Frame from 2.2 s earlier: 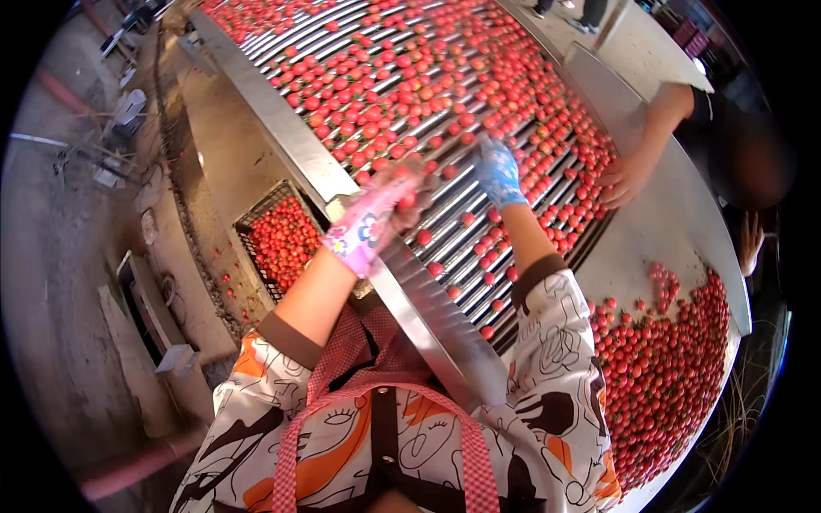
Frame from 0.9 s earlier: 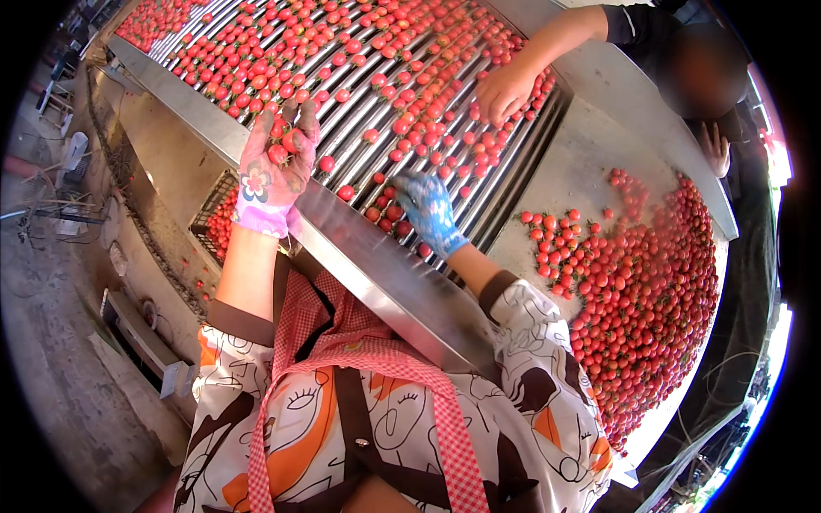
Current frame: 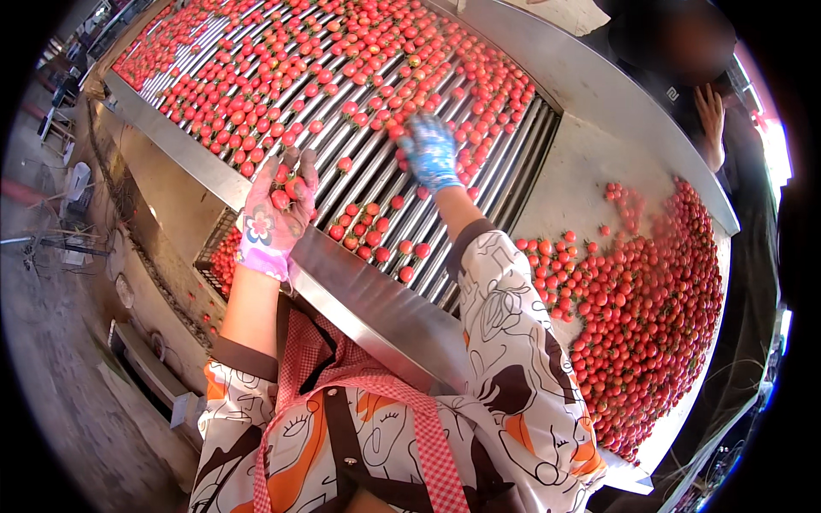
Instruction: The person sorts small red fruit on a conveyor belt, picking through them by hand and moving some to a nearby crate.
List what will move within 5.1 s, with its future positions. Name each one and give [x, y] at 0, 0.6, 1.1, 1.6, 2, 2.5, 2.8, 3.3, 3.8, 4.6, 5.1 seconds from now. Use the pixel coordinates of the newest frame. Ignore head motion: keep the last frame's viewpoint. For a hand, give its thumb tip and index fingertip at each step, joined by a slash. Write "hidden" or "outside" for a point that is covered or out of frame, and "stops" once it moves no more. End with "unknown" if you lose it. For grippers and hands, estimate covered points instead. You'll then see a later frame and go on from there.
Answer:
first handful of small red tomatoes: [286, 190] [294, 191] [304, 192] [298, 188] [282, 195] [216, 301] [200, 292] hidden hidden hidden hidden
left hand: [269, 160]/[293, 151] [280, 159]/[305, 153] [289, 159]/[312, 155] [285, 154]/[307, 149] [267, 163]/[288, 153] [205, 285]/[211, 288] [183, 281]/[190, 286] [208, 271]/[213, 272] [298, 248]/[302, 220] [337, 201]/[355, 193] [355, 206]/[375, 198]
right hand: [403, 139]/[414, 116] [412, 171]/[434, 145] [462, 287]/[451, 256] [573, 271]/[595, 260] [498, 209]/[500, 188] [525, 333]/[531, 323] [487, 259]/[488, 240] [475, 240]/[471, 220] [496, 234]/[499, 212] [440, 264]/[432, 231] [497, 162]/[512, 146]

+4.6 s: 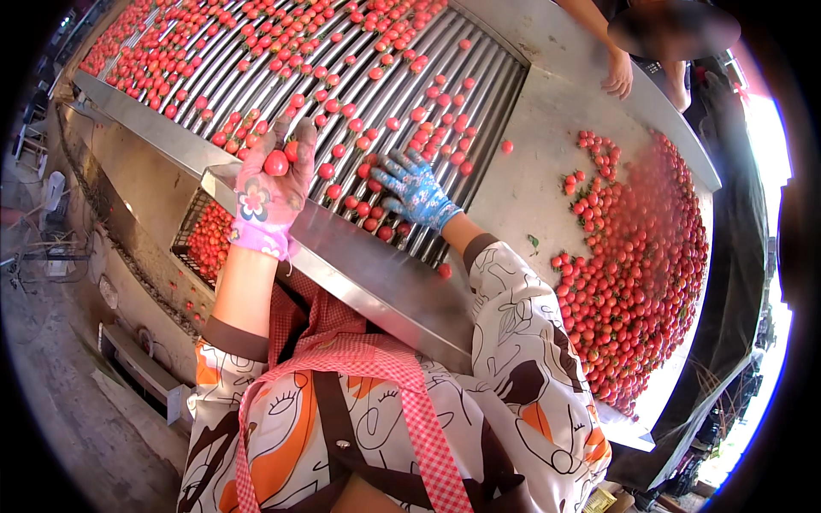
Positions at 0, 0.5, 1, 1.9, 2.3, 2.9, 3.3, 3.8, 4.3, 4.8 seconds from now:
second handful of small red tomatoes: [281, 160] [293, 165] [299, 163] [311, 171] [313, 173] [316, 177] [323, 181] [336, 166] [221, 229] hidden
left hand: [267, 133]/[284, 124] [285, 136]/[305, 128] [293, 137]/[311, 130] [310, 140]/[318, 135] [310, 144]/[315, 138] [315, 154]/[321, 142] [321, 159]/[326, 146] [323, 129]/[338, 126] [201, 204]/[222, 200] [164, 210]/[166, 190]
right hand: [387, 205]/[375, 170] [443, 104]/[459, 89] [438, 240]/[426, 215] [557, 240]/[584, 225] [389, 241]/[383, 199] [423, 87]/[426, 68] [427, 86]/[425, 79] [348, 136]/[340, 110] [492, 170]/[489, 165] [527, 242]/[521, 241]

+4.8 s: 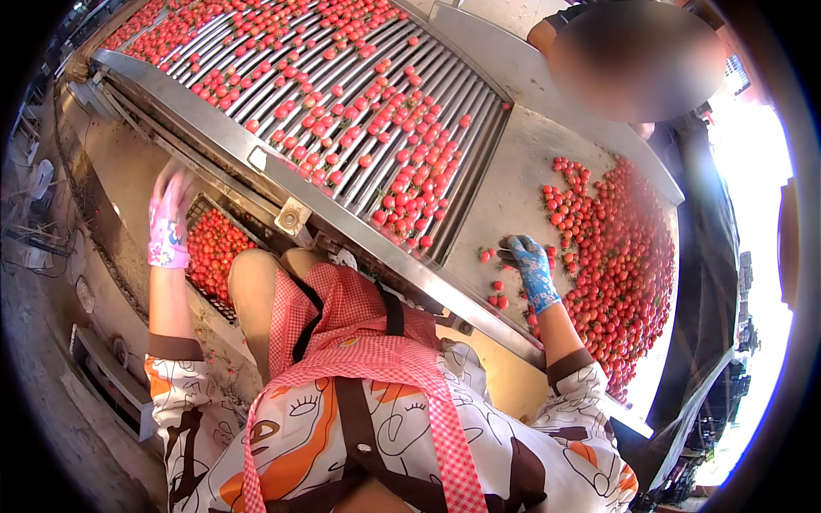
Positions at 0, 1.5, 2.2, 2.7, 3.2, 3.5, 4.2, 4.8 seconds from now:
left hand: [171, 178]/[174, 162] [547, 405]/[570, 367] [389, 200]/[389, 192] [370, 178]/[361, 173] [373, 174]/[367, 170] [376, 180]/[371, 174] [366, 152]/[365, 154] [341, 157]/[343, 140]
right hand: [509, 241]/[503, 242] [394, 213]/[395, 178] [586, 332]/[604, 290] [516, 282]/[546, 251] [413, 131]/[411, 118] [402, 137]/[397, 121] [376, 149]/[376, 132] [423, 237]/[416, 207]

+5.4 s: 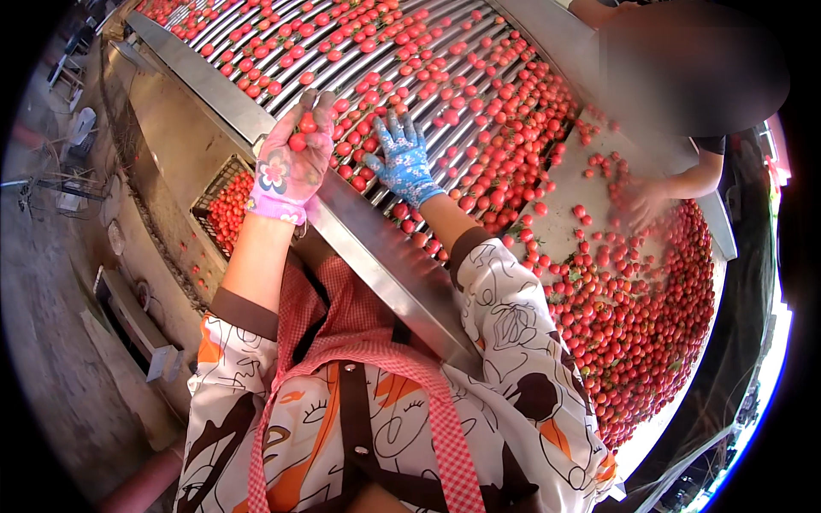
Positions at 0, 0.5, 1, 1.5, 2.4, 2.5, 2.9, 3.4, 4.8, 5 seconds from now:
third handful of small red tomatoes: [303, 132] [316, 135] [316, 137] [322, 139] [378, 157] [377, 153] [346, 136] [325, 128] [290, 123] [288, 127]
left hand: [294, 108]/[313, 93] [309, 108]/[327, 97] [307, 113]/[327, 98] [314, 114]/[339, 98] [383, 120]/[399, 129] [376, 117]/[395, 125] [329, 99]/[366, 106] [300, 97]/[331, 93] [258, 99]/[289, 83] [261, 103]/[283, 88]
right hand: [369, 155]/[378, 120] [440, 216]/[447, 183] [470, 160]/[494, 137] [457, 270]/[451, 243] [393, 161]/[391, 128] [398, 151]/[394, 118] [454, 227]/[458, 217] [453, 206]/[452, 189] [348, 130]/[342, 114] [327, 132]/[328, 122]

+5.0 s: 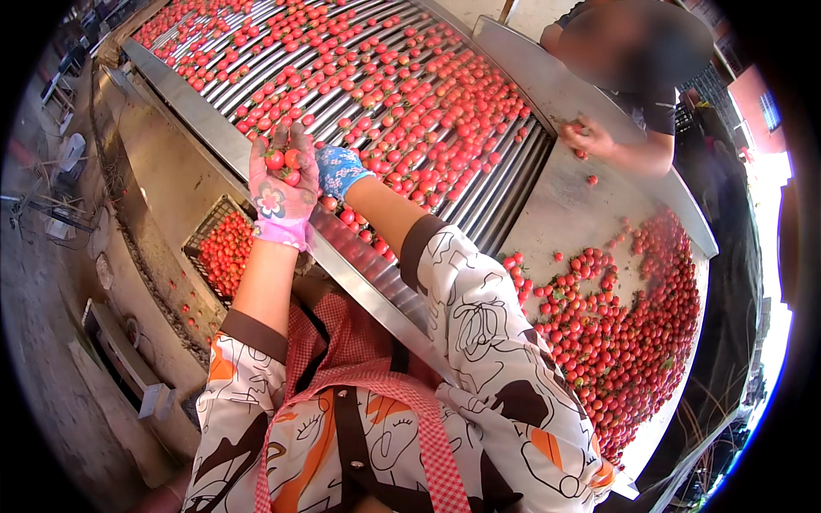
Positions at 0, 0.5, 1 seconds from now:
third handful of small red tomatoes: [283, 164] [300, 164] [300, 162]
left hand: [259, 141]/[280, 128] [285, 138]/[313, 129] [275, 143]/[296, 126]
right hand: [315, 172]/[315, 163] [307, 152]/[319, 137] [340, 167]/[353, 135]

